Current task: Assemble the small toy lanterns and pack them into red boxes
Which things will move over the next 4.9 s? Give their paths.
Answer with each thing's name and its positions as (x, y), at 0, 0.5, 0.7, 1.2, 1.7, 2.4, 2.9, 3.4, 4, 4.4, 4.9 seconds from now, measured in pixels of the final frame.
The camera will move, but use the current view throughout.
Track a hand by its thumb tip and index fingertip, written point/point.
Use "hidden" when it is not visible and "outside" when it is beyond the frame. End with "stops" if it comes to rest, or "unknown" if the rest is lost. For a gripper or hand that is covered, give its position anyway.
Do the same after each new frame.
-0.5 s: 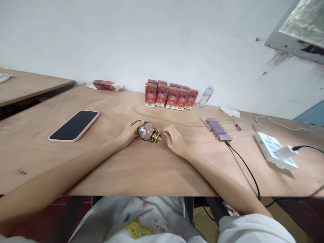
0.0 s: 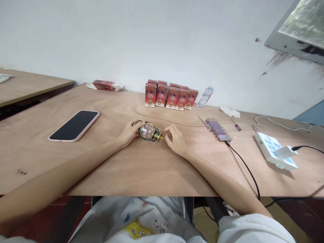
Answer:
gold toy lantern: (149, 132) (148, 131) (148, 130) (148, 129) (147, 128) (146, 125) (146, 127) (142, 122) (143, 124) (147, 130) (147, 129)
left hand: (147, 122)/(145, 124) (146, 122)/(144, 123) (145, 121)/(143, 123) (145, 121)/(144, 123) (144, 120)/(143, 122) (141, 118)/(142, 120) (142, 120)/(144, 122) (136, 118)/(139, 119) (139, 118)/(140, 120) (145, 121)/(143, 123) (144, 121)/(142, 122)
right hand: (167, 135)/(163, 134) (166, 136)/(163, 135) (164, 140)/(160, 139) (164, 136)/(163, 136) (164, 132)/(165, 132) (158, 139)/(157, 130) (159, 136)/(159, 138) (165, 136)/(162, 132) (166, 130)/(164, 129) stops

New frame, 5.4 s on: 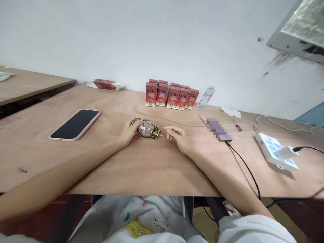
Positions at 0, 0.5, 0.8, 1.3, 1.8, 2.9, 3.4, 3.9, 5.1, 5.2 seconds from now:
gold toy lantern: (147, 129) (148, 131) (148, 131) (148, 131) (148, 131) (150, 134) (150, 134) (150, 133) (150, 138) (151, 138)
thin wire lantern handle: (163, 133) (163, 137) (164, 138) (163, 139) (163, 143) (163, 143) (163, 143) (164, 141) (166, 139) (166, 139)
left hand: (145, 120)/(142, 122) (146, 122)/(144, 122) (146, 123)/(145, 122) (146, 122)/(144, 122) (145, 122)/(144, 121) (147, 125)/(146, 122) (148, 125)/(147, 123) (146, 125)/(146, 122) (145, 129)/(146, 129) (146, 129)/(147, 130)
right hand: (167, 129)/(162, 129) (164, 132)/(163, 136) (164, 132)/(163, 138) (164, 131)/(168, 142) (164, 131)/(164, 137) (162, 138)/(160, 136) (161, 138)/(159, 137) (164, 132)/(164, 137) stops

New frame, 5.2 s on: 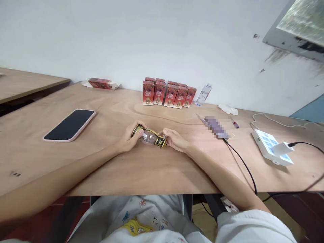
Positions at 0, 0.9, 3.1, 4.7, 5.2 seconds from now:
gold toy lantern: (149, 137) (150, 134) (176, 122) stops
thin wire lantern handle: (164, 138) (167, 134) hidden (180, 113) (180, 113)
red lantern box: (100, 84) (100, 84) (101, 85) (143, 119) (144, 119)
left hand: (143, 129)/(144, 129) (145, 127)/(142, 127) (124, 96)/(120, 89) unknown
right hand: (163, 130)/(161, 137) (167, 124)/(168, 134) (166, 142)/(166, 137) (156, 150)/(150, 146) (158, 146)/(151, 144)

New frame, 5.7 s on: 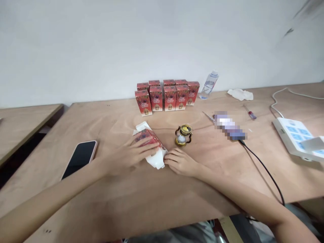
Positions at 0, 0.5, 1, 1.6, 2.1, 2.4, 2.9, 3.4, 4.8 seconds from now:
red lantern box: (149, 144) (153, 147) (152, 150) (149, 147) (148, 144) (149, 146) (148, 145) (148, 147) (145, 155)
left hand: (144, 161)/(161, 153) (161, 158)/(165, 150) (158, 163)/(157, 154) (159, 159)/(165, 159) (158, 159)/(162, 161) (157, 159)/(162, 156) (155, 158)/(160, 153) (159, 160)/(158, 160) (159, 167)/(160, 154)
right hand: (168, 164)/(164, 165) (173, 162)/(168, 157) (172, 161)/(169, 152) (169, 159)/(168, 148) (168, 160)/(165, 145) (169, 163)/(164, 148) (162, 175)/(158, 160) (166, 167)/(165, 171) (168, 163)/(166, 149)

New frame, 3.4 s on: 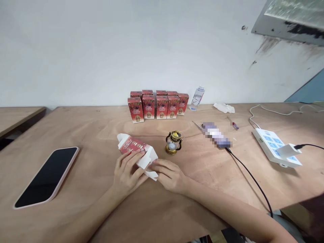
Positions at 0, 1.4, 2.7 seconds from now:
red lantern box: (137, 152) (133, 161) (135, 163)
left hand: (148, 167)/(147, 166) (147, 174)/(149, 159) (149, 173)/(149, 169)
right hand: (155, 174)/(154, 179) (157, 169)/(156, 155) (158, 175)/(154, 167)

